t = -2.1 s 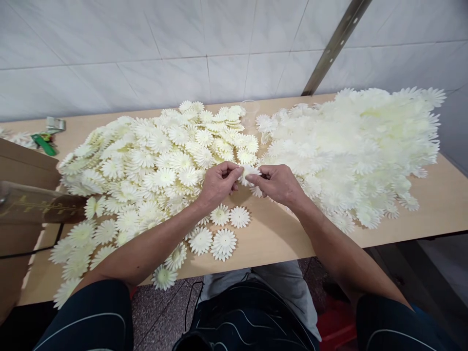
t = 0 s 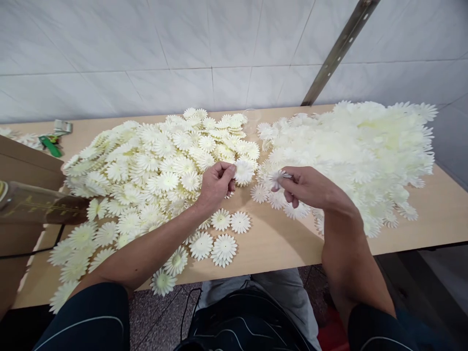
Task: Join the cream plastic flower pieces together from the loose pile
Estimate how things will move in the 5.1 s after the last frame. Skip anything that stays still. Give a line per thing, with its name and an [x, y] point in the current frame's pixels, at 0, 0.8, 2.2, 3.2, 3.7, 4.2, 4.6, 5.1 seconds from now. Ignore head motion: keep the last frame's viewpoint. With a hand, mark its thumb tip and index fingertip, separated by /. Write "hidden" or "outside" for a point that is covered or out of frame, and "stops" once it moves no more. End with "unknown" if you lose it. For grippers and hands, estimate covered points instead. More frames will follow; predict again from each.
cream flower petal stack: [244, 173] [249, 179] [245, 174] [253, 176] [246, 175] stops
left hand: [242, 165]/[235, 173] [250, 174]/[245, 179] [243, 164]/[234, 176] [251, 178]/[248, 187] [248, 168]/[239, 178] stops
right hand: [270, 183]/[275, 188] [246, 176]/[266, 188] [256, 173]/[272, 188] [247, 177]/[273, 190] [254, 176]/[273, 190] [258, 175]/[273, 190] [251, 183]/[269, 186] [253, 176]/[271, 186]

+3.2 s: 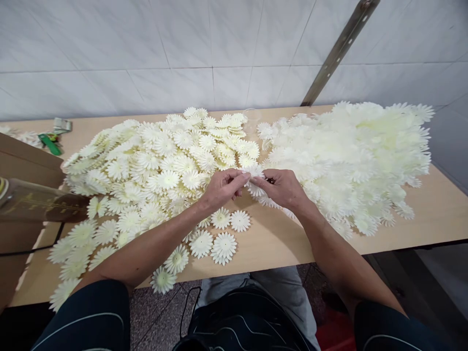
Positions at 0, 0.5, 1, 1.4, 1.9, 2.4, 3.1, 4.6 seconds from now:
thin cream petal layer: hidden [262, 177] [263, 176] [266, 179] [267, 174] [264, 179] [272, 177] [300, 157]
left hand: [251, 176]/[248, 185] [248, 167]/[239, 177] stops
right hand: [247, 176]/[272, 188] [255, 174]/[273, 189] [258, 174]/[273, 189] [252, 181]/[269, 185] [254, 174]/[271, 185] [253, 179]/[265, 184] [272, 176]/[272, 185] [295, 151]/[297, 160]

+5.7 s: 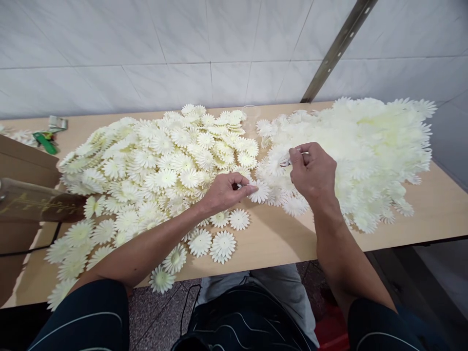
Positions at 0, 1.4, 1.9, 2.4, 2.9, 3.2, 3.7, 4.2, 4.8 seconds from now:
cream flower petal stack: [260, 191] [255, 177] [253, 182] [251, 179] [253, 183] [252, 182] [254, 178] [252, 179] [249, 175]
left hand: [257, 188]/[249, 192] [262, 180]/[246, 193] [251, 178]/[242, 189] [251, 176]/[239, 187] [255, 179]/[241, 189] [256, 180]/[242, 189] [256, 180]/[247, 188] [256, 177]/[244, 185] [248, 170]/[241, 178]
right hand: [285, 147]/[290, 157] [256, 170]/[251, 163] [291, 150]/[290, 156] [302, 164]/[299, 176] [314, 163]/[319, 176] [253, 179]/[257, 179] [255, 170]/[272, 184] [253, 172]/[269, 186] [270, 164]/[285, 186]

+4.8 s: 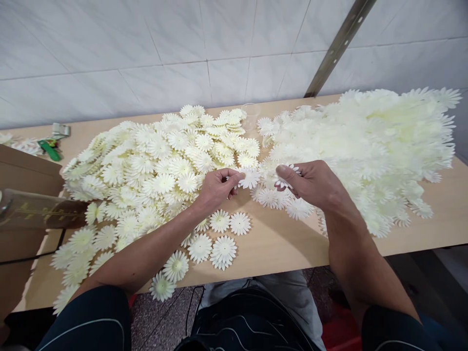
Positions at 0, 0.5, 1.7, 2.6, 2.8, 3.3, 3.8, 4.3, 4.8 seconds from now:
cream flower petal stack: [249, 177] [252, 183] [246, 177] [251, 181] [253, 181] [253, 176] [328, 157] hidden hidden
left hand: [248, 173]/[240, 181] [250, 177]/[246, 184] [247, 177]/[237, 172] [250, 173]/[245, 178] [254, 183]/[246, 179] [247, 178]/[242, 177] [246, 181]/[245, 179] [229, 165]/[230, 160] [224, 161]/[226, 156]
right hand: [271, 167]/[287, 189] [258, 175]/[260, 176] [261, 172]/[263, 173] [254, 169]/[276, 187] [253, 168]/[276, 187] [259, 173]/[260, 175] [314, 160]/[314, 163] [329, 165]/[322, 159] [246, 228]/[242, 217]

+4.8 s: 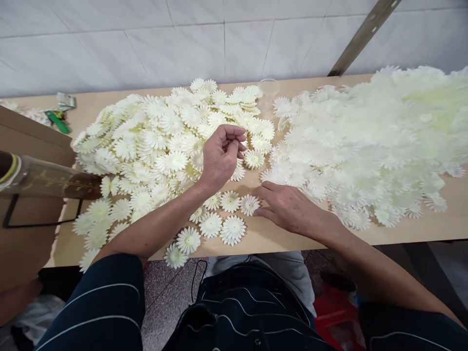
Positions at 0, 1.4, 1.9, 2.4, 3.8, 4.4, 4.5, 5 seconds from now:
large cream plastic flower piece: [233, 230] [233, 230] [231, 233] [223, 227] [245, 171] [252, 165] [254, 163] [257, 156]
left hand: [240, 140]/[243, 135] outside unknown
right hand: [255, 210]/[252, 199] [250, 183]/[243, 173] [232, 243]/[224, 230] [225, 237]/[217, 226] [240, 170]/[242, 164] [250, 159]/[259, 170] [255, 157]/[263, 172] [257, 149]/[264, 163]

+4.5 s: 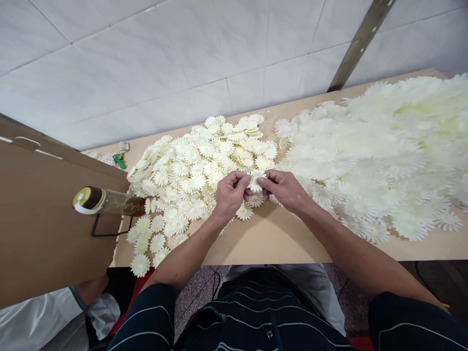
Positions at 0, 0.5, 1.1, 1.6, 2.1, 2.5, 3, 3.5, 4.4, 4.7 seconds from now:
large cream plastic flower piece: [256, 182] [258, 176] [258, 183] [267, 182] [279, 181] [279, 172] [287, 169] [285, 175] [292, 176] [299, 170]
left hand: [256, 174]/[248, 179] [258, 173]/[252, 176] [259, 179]/[251, 189] [265, 186]/[263, 191] [289, 219]/[285, 218] [291, 221]/[288, 222] [284, 208]/[295, 208] [275, 206]/[284, 206] [273, 207]/[285, 207] [275, 212]/[289, 210]
right hand: [252, 179]/[263, 189] [255, 172]/[265, 182] [253, 194]/[250, 169] [260, 177]/[255, 179] [276, 158]/[278, 189] [273, 172]/[272, 167] [283, 154]/[283, 167] [278, 168]/[283, 162] [282, 156]/[289, 161] [293, 151]/[297, 169]

